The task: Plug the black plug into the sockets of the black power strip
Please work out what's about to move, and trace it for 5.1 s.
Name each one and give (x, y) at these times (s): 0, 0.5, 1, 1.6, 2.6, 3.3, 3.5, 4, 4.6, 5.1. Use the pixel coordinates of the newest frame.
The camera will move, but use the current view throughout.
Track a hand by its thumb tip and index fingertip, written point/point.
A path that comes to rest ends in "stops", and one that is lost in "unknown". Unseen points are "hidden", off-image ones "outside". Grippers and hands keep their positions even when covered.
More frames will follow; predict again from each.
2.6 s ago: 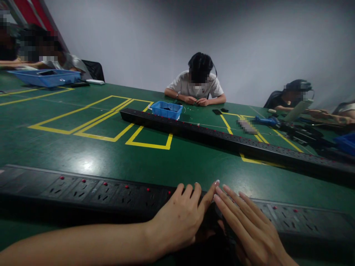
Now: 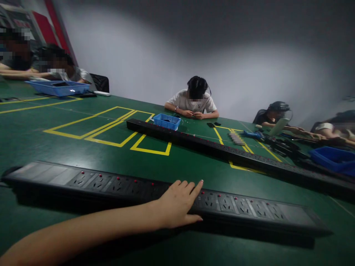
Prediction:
black plug with cord: hidden hidden (285, 239) (190, 196) (212, 205) (224, 203) stops
black power strip with red lights: (166, 199) (166, 200) (159, 201) (164, 198) (185, 201) (192, 199) (191, 200) stops
left hand: (202, 219)/(204, 181) (200, 218)/(202, 182) (199, 219)/(196, 179) (186, 215)/(187, 179) (210, 223)/(211, 186) (217, 220)/(218, 187) (217, 220)/(218, 187) (216, 221)/(218, 187) (216, 220)/(218, 187) (215, 217)/(217, 187)

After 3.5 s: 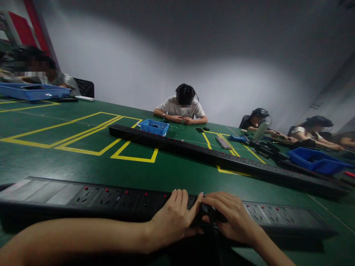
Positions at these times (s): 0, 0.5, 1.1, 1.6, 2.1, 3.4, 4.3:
black plug with cord: (208, 211) (208, 210) (208, 210) (208, 209) (209, 207) (208, 206) (207, 204)
left hand: (202, 230)/(203, 193) (202, 231)/(203, 192) (201, 230)/(202, 193) (200, 227)/(202, 193) (200, 225)/(203, 193) (202, 224)/(201, 191) (197, 217)/(199, 196)
right hand: (209, 216)/(203, 201) (209, 214)/(202, 200) (209, 213)/(201, 199) (210, 213)/(202, 200) (211, 214)/(202, 197) (212, 210)/(203, 197) (214, 208)/(205, 197)

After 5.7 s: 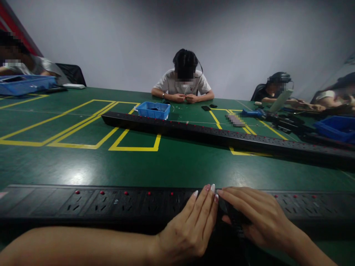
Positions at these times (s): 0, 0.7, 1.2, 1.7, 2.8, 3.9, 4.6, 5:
right hand: (230, 214)/(219, 196) (227, 209)/(209, 192) (226, 208)/(211, 187) (227, 208)/(209, 193) (227, 208)/(211, 192) (227, 209)/(213, 191) stops

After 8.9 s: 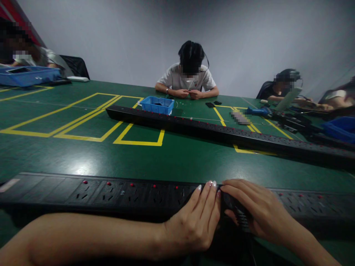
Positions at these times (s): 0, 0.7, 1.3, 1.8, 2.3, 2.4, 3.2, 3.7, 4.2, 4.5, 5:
black plug with cord: (230, 202) (230, 202) (231, 203) (230, 203) outside outside (212, 203) (208, 207) (207, 202) (206, 199) (207, 202)
black power strip with red lights: (183, 204) (183, 204) (183, 204) (182, 204) (186, 209) (184, 207) (173, 209) (174, 209) (179, 206) stops
left hand: (218, 220)/(220, 195) (217, 220)/(220, 195) (216, 220)/(219, 195) (217, 222)/(219, 195) (220, 235)/(222, 196) (213, 237)/(215, 190) (197, 225)/(188, 176) (197, 224)/(198, 181) (191, 203)/(205, 187) (191, 196)/(204, 186) (191, 197)/(204, 188)

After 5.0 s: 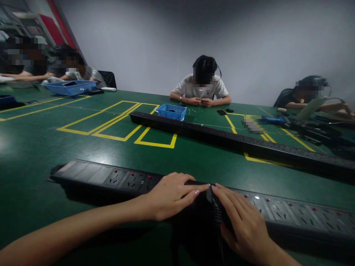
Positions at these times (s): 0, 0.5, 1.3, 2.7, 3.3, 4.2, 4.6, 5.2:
black plug with cord: (213, 198) (214, 199) (227, 205) stops
black power strip with red lights: (190, 198) (191, 200) (199, 206) stops
left hand: (199, 192)/(211, 186) (199, 192)/(209, 186) (208, 207)/(219, 195) (210, 215)/(222, 195) stops
right hand: (225, 213)/(214, 189) (208, 195)/(212, 197) (223, 206)/(220, 202) (222, 206)/(225, 198) (222, 206)/(224, 197) (222, 206)/(222, 197) stops

